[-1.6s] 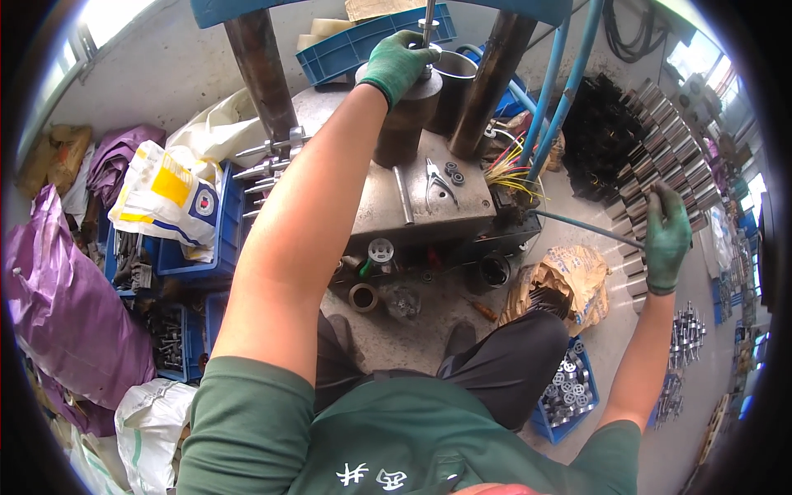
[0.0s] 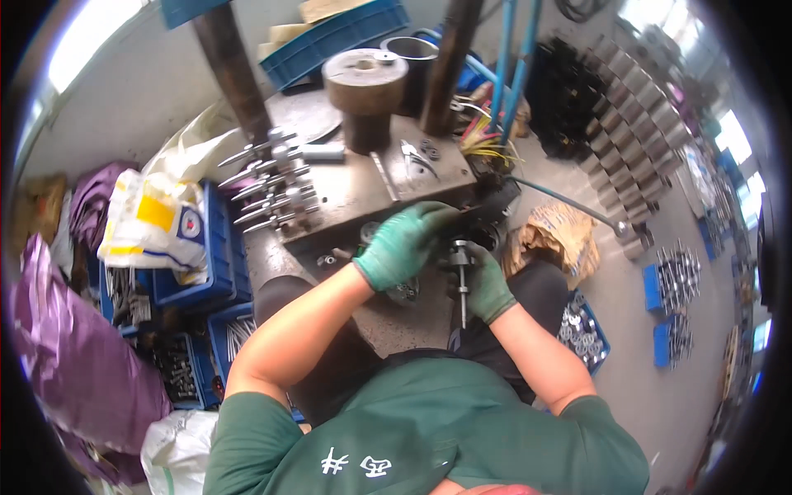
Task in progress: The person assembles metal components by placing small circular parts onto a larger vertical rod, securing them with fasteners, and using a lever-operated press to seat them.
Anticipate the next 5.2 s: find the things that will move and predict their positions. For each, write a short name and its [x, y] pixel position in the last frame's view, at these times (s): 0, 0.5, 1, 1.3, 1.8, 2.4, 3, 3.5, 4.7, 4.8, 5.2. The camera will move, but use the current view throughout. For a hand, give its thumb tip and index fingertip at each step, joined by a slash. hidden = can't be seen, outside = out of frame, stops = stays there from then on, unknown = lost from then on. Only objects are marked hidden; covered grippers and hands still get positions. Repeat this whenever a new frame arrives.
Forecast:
steel shaft with rotor: [462, 272] [563, 271] [541, 395] [559, 434] hidden hidden hidden hidden hidden hidden hidden
steel shaft with rotor: hidden hidden hidden hidden hidden [262, 170] [269, 158] [377, 193] [377, 168] [372, 170] [360, 175]
small ball bearing: [432, 155] [432, 155] [432, 155] [432, 155] [432, 155] [432, 155] [432, 155] [432, 155] [391, 58] stops
left hand: [433, 236]/[457, 210] [390, 238]/[407, 220] [393, 266]/[409, 253] [378, 264]/[396, 251] [368, 238]/[388, 219] [257, 186]/[249, 180] [278, 160]/[278, 151] [395, 187]/[393, 175] [376, 186]/[375, 169] [376, 184]/[370, 168] [370, 182]/[360, 175]
right hand: [471, 239]/[455, 254] [595, 249]/[573, 248] [562, 393]/[555, 390] [576, 427]/[566, 426] [573, 334]/[576, 327] [458, 222]/[467, 217] [460, 217]/[457, 210] [459, 180]/[457, 169] [392, 59]/[395, 49] [388, 61]/[392, 51] [399, 68]/[405, 55]

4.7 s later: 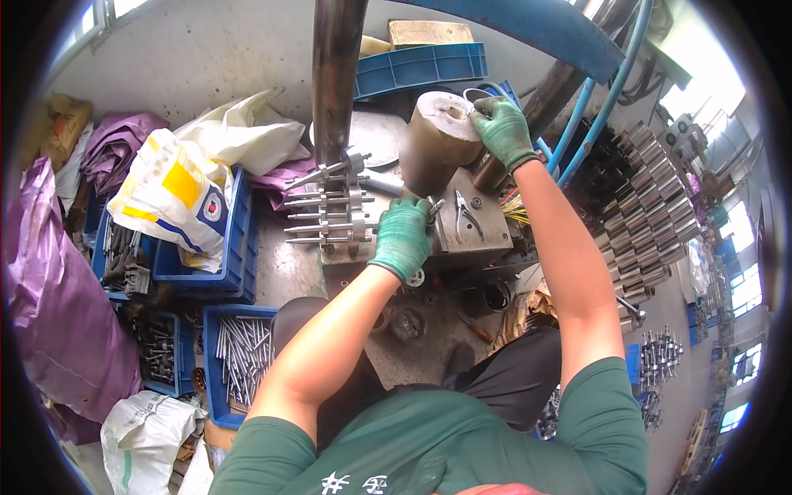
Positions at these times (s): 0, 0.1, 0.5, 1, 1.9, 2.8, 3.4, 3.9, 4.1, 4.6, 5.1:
press lever with ball knob: [622, 301] [622, 301] [622, 301] [622, 301] [622, 301] [589, 264] [575, 293] [573, 286] [574, 290] [573, 287] [572, 284]
steel shaft with rotor: [429, 212] [424, 212] [409, 213] [391, 215] [452, 72] [465, 84] [475, 85] stops
left hand: [426, 229]/[428, 212] [425, 226]/[423, 209] [419, 223]/[409, 213] [410, 231]/[397, 214] [463, 82]/[457, 64] [477, 99]/[469, 75] [487, 98]/[475, 86] [488, 99]/[476, 86] stops
right hand: [475, 112]/[478, 102] [470, 113]/[474, 103] [481, 125]/[488, 112] [486, 267]/[485, 256] [482, 286]/[474, 273] [576, 299]/[575, 276] [584, 348]/[581, 338] [591, 336]/[586, 327] [588, 343]/[583, 338] [594, 332]/[587, 326] [593, 333]/[586, 325]

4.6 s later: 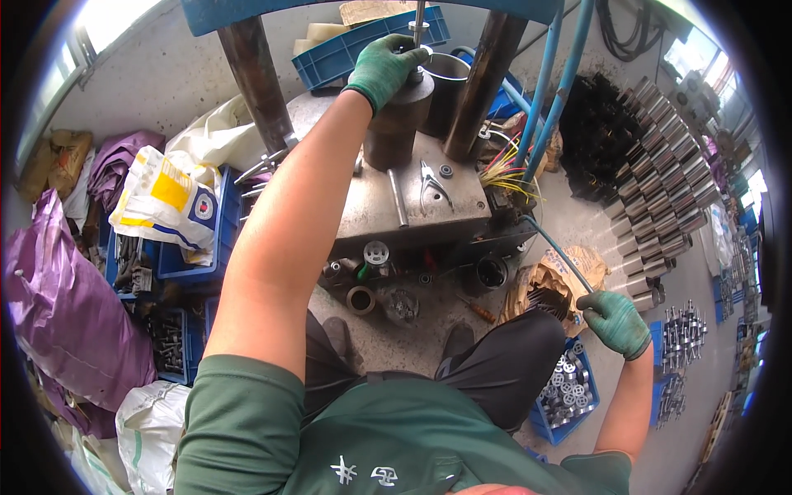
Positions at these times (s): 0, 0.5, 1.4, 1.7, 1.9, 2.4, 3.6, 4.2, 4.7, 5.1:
press lever with ball knob: [564, 260] [564, 256] [595, 200] [595, 211] [591, 235] [585, 253] stops
steel shaft with rotor: [418, 47] [419, 48] [419, 49] [425, 50] [437, 129] [457, 318] [516, 464] hidden hidden hidden
left hand: [431, 54]/[425, 51] [430, 54]/[425, 51] [436, 59]/[425, 43] [437, 75]/[421, 48] [451, 166]/[435, 125] [433, 299]/[468, 281] [397, 287]/[419, 277] [376, 247]/[393, 229] [272, 177]/[270, 165] [253, 163]/[265, 153]
right hand: [589, 313]/[583, 305] [589, 314]/[582, 305] [639, 143]/[644, 138] [637, 167]/[642, 161] [632, 223]/[636, 210] [482, 279]/[445, 285] [537, 464]/[536, 457] [564, 405]/[566, 401] [475, 269]/[472, 253] [462, 265]/[459, 254]

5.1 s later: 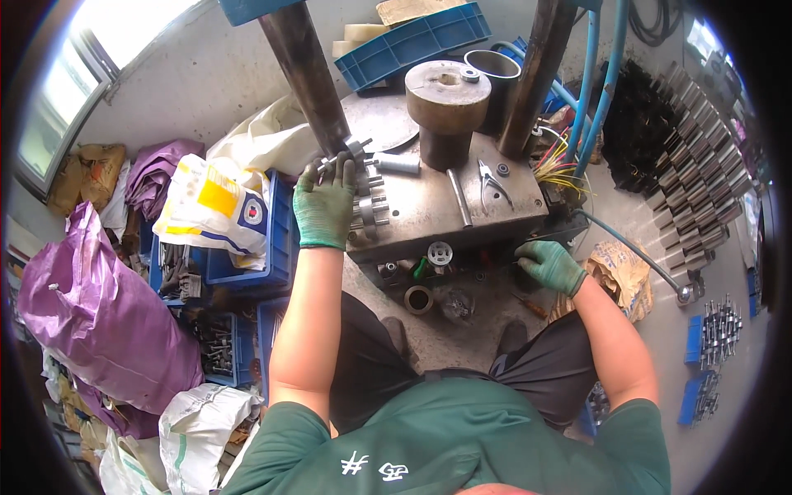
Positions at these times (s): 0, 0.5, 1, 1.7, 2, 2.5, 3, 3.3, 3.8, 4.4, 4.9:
steel shaft with rotor: [338, 158] [349, 158] [441, 212] [437, 178] [441, 180] [435, 187] [428, 199] [471, 95] [462, 46] [471, 44] [470, 45]
small ball bearing: [502, 170] [502, 170] [506, 169] [478, 74] [473, 71] stops
left hand: [309, 167]/[319, 156] [366, 155]/[356, 142] [463, 202]/[463, 193] [446, 195]/[442, 177] [442, 196]/[441, 180] [444, 202]/[436, 191] [435, 215]/[422, 193] [463, 122]/[451, 95] [459, 52]/[449, 35] [478, 56]/[464, 31] [484, 54]/[467, 32]
right hand: [521, 262]/[517, 252] [532, 230]/[529, 217] [508, 175]/[508, 168] [486, 78]/[490, 68] [470, 76]/[475, 65] [481, 84]/[485, 68] [515, 248]/[520, 245] [512, 250]/[507, 239] [505, 272]/[494, 260] [537, 286]/[525, 271] [646, 300]/[641, 282]

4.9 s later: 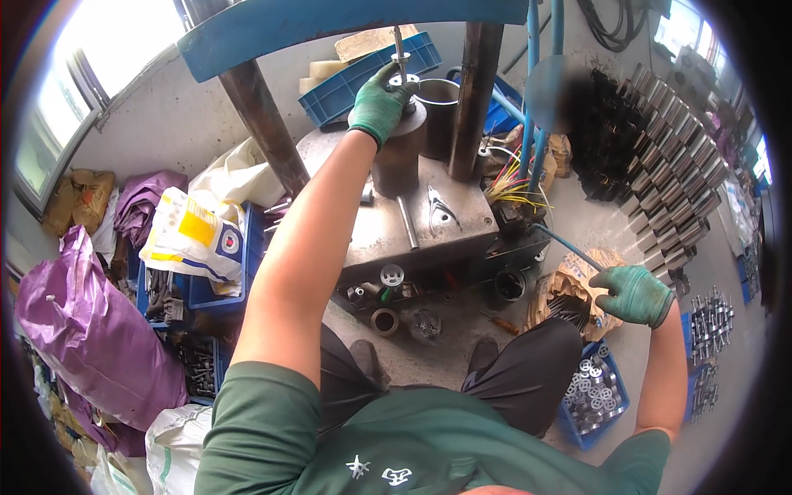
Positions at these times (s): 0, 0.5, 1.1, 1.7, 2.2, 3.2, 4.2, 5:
press lever with ball knob: [578, 252] [566, 265] [571, 262] [572, 263] [593, 208] [574, 265] [595, 218] [594, 239]
steel shaft with rotor: [403, 78] [404, 77] [403, 78] [402, 78] [401, 78] [402, 78] [401, 79] [419, 116]
left hand: [420, 84]/[406, 64] [417, 87]/[402, 64] [416, 85]/[402, 65] [415, 86]/[404, 68] [416, 84]/[408, 76] [419, 85]/[406, 77] [418, 84]/[409, 78] [434, 139]/[420, 108]
right hand: [603, 303]/[597, 286] [586, 326]/[586, 320] [594, 316]/[591, 305] [596, 314]/[592, 301] [634, 144]/[637, 129] [598, 321]/[592, 310] [638, 169]/[640, 156] [636, 222]/[638, 211]

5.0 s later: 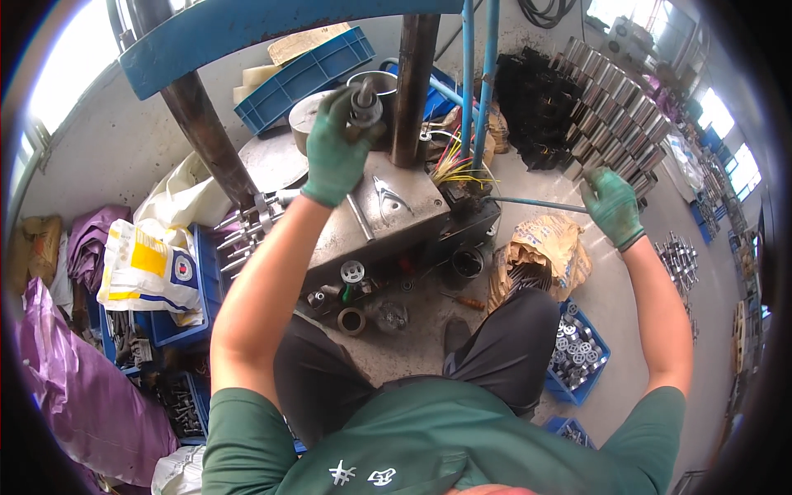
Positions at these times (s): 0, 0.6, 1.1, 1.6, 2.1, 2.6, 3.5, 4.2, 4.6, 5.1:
steel shaft with rotor: [364, 106] [432, 303] [518, 290] [538, 401] [554, 468] hidden hidden hidden hidden hidden
left hand: [380, 128]/[364, 98] [389, 274]/[409, 249] [361, 262]/[373, 240] [366, 273]/[383, 259] [359, 276]/[378, 262] [342, 214]/[339, 194] [323, 211]/[308, 191] [336, 211]/[317, 193] [339, 217]/[331, 201] [266, 205]/[259, 191]
right hand: [587, 183]/[587, 172] [438, 270]/[421, 282] [548, 265]/[522, 265] [561, 391]/[551, 390] [565, 462]/[559, 462] [575, 374]/[578, 371] [445, 266]/[436, 258] [468, 256]/[465, 250] [465, 235]/[461, 233] [476, 214]/[473, 214]

